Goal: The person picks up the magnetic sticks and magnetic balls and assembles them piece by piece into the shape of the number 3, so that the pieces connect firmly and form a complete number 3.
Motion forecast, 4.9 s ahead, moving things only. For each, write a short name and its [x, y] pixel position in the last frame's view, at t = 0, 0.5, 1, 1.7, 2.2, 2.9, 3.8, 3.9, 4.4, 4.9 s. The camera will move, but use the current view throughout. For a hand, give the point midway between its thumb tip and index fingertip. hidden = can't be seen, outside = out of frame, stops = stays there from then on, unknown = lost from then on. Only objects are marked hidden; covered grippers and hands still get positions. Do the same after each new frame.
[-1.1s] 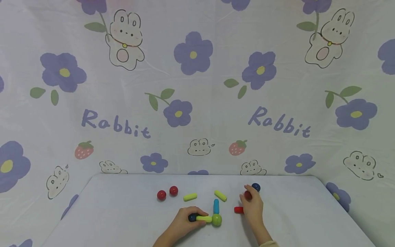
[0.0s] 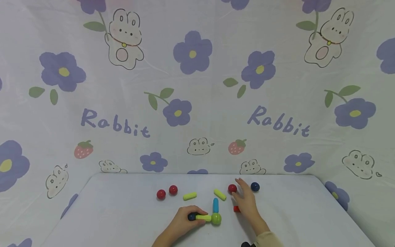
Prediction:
red magnetic ball: [232, 189] [226, 188] [230, 190] [228, 187] [216, 189] [214, 192] [216, 194] stops
right hand: [234, 180] [227, 182] [229, 183] [228, 180] [219, 181] [217, 184] stops

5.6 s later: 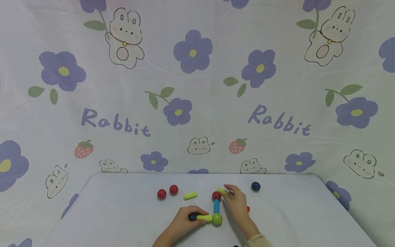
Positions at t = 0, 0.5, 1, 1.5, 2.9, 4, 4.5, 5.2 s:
yellow-green magnetic stick: [223, 193] [223, 192] [223, 192] [224, 192] [218, 183] [216, 184] stops

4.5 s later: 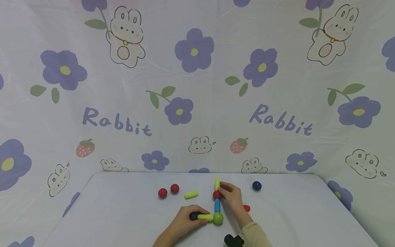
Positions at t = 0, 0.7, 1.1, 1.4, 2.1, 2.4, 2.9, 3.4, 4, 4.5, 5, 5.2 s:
red magnetic stick: [246, 208] [246, 208] [246, 208] [246, 208] [246, 208] [246, 208] [242, 205] [228, 195] [210, 190] [201, 192] [195, 204] [195, 204]
right hand: [221, 180] [221, 180] [224, 176] [230, 173] [237, 182] [238, 190] [240, 196] [230, 186] [213, 181] [205, 183] [203, 183] [206, 181]

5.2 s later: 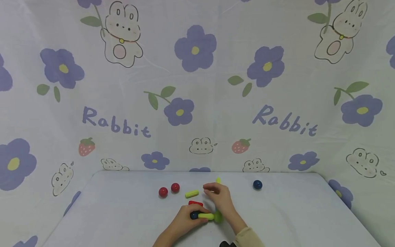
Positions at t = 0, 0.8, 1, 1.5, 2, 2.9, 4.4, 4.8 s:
dark blue magnetic ball: [257, 185] [257, 185] [257, 185] [257, 185] [259, 188] [249, 189] [226, 182] [225, 181]
left hand: [211, 207] [212, 209] [212, 209] [213, 212] [214, 212] [221, 212] stops
right hand: [207, 182] [232, 173] [238, 172] [249, 177] [253, 180] [245, 182] [229, 175] [227, 175]

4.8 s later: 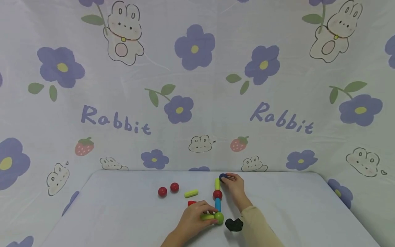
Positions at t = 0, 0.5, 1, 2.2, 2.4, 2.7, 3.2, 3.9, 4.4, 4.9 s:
left hand: [220, 207] [220, 207] [219, 207] [219, 207] [219, 207] [219, 207] [219, 207] [219, 207] [218, 204] [207, 189]
right hand: [225, 171] [223, 169] [221, 168] [219, 170] [219, 170] [219, 171] [220, 174] [219, 184] stops

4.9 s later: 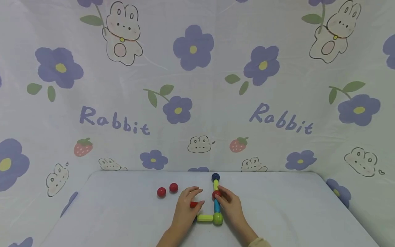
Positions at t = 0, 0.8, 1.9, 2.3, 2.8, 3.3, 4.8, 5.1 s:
red magnetic stick: [194, 204] [194, 204] [194, 204] [194, 204] [194, 200] [194, 200] [198, 185] [199, 183]
left hand: [206, 189] [195, 186] [193, 185] [195, 185] [199, 192] [199, 193] [202, 179] [203, 177]

